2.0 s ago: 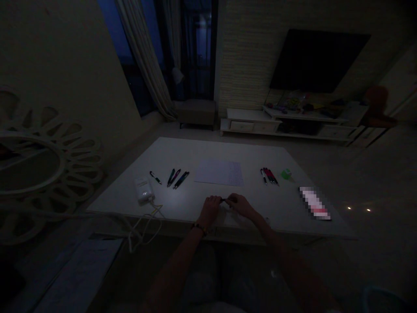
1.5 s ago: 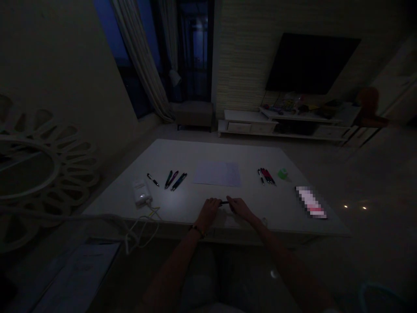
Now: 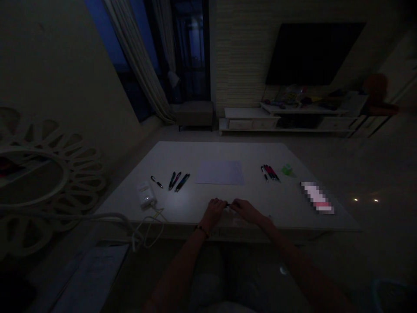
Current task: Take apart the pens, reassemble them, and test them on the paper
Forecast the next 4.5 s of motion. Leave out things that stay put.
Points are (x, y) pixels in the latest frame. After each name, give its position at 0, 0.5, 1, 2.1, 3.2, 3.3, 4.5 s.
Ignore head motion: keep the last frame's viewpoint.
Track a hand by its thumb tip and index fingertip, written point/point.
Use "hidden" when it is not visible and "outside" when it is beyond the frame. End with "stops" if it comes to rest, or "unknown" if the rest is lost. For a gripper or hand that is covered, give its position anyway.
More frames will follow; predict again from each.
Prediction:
black and white pen: (229, 205) (229, 206) (234, 204) (247, 164) (237, 166) stops
left hand: (224, 208)/(228, 205) (224, 209)/(228, 205) (230, 196)/(234, 198) (213, 190)/(212, 182) unknown
right hand: (231, 204)/(233, 211) (231, 202)/(233, 211) (238, 215)/(231, 204) (257, 157)/(254, 166) (236, 162)/(233, 168) (236, 161)/(232, 167) (233, 168)/(232, 171)

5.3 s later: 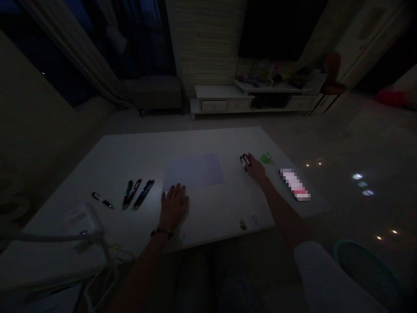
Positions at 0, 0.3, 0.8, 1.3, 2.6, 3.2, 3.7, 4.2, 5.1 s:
teal pen: (144, 195) (144, 195) (144, 195) (144, 195) (204, 216) (201, 215) (200, 216) (199, 215) (197, 215)
left hand: (187, 198)/(185, 187) (186, 199)/(185, 187) (153, 197)/(152, 194) (140, 206)/(137, 209) (201, 220)/(203, 215) (196, 217)/(198, 216) (196, 218)/(198, 216) (196, 218)/(198, 216) (195, 219)/(199, 212)
right hand: (246, 165)/(249, 155) (248, 168)/(250, 162) (260, 199)/(258, 193) (261, 203)/(258, 198) (212, 209)/(212, 223) (209, 211)/(211, 217) (206, 212)/(209, 216) (207, 212)/(208, 215) (207, 213)/(209, 208)

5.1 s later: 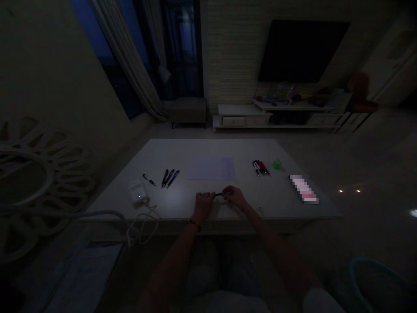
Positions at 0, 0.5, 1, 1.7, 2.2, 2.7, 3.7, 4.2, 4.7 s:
black pen grip section: hidden hidden (222, 193) (226, 184) (222, 181) stops
thin pen refill: hidden hidden hidden (219, 195) (218, 194) (218, 194) (221, 186) stops
left hand: (212, 199)/(215, 195) (212, 200)/(215, 196) (213, 199)/(216, 194) (212, 200)/(214, 198) (213, 200)/(215, 198) (211, 199)/(214, 197) (214, 197)/(214, 197) (213, 196)/(212, 189) (171, 221)/(173, 213)
right hand: (221, 194)/(223, 193) (221, 193)/(223, 197) (224, 194)/(226, 192) (230, 184)/(230, 184) (224, 192)/(224, 193) (228, 186)/(228, 186) (229, 187)/(229, 186) (257, 200)/(255, 200) (278, 222)/(279, 212)

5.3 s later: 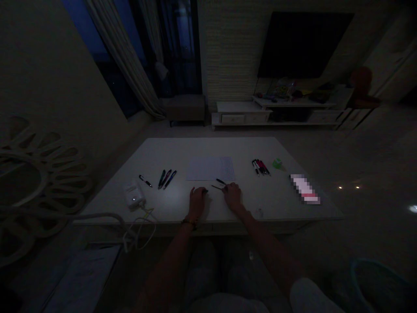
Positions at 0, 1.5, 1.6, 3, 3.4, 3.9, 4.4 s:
left hand: (204, 194)/(207, 190) (210, 198)/(213, 197) (207, 196)/(211, 195) stops

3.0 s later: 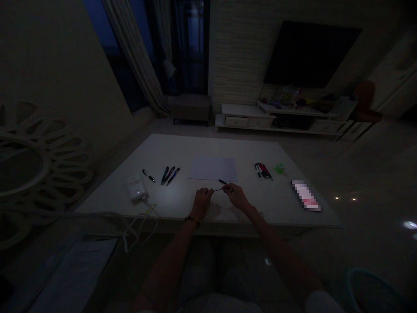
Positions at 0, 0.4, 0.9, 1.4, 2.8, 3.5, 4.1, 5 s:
black pen grip section: (223, 182) (223, 182) (223, 182) (223, 182) (222, 191) hidden hidden hidden
right hand: (224, 190)/(222, 190) (224, 190)/(222, 190) (223, 191)/(221, 190) (227, 186)/(228, 183) (221, 193)/(220, 193) (222, 187)/(222, 200) stops

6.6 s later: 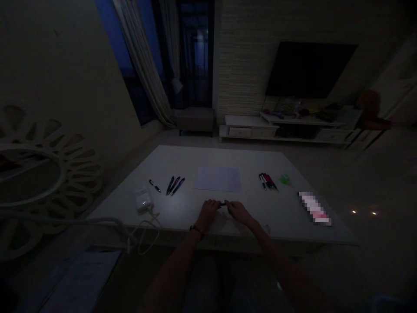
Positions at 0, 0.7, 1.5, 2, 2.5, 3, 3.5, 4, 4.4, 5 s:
teal pen: (221, 204) (222, 206) (222, 208) (230, 205) (251, 185) (242, 166) (234, 163) (241, 166) (237, 165) (238, 172)
left hand: (219, 209)/(221, 206) (221, 210)/(222, 207) (222, 211)/(223, 208) (226, 196)/(229, 200) (209, 196)/(209, 189) stops
right hand: (225, 202)/(227, 212) (226, 204)/(229, 213) (225, 207)/(230, 214) (232, 216)/(229, 205) (259, 172)/(256, 181) (250, 155)/(246, 162) (236, 157)/(231, 163) (245, 157)/(239, 161) (231, 162)/(232, 166) (231, 173)/(230, 175)

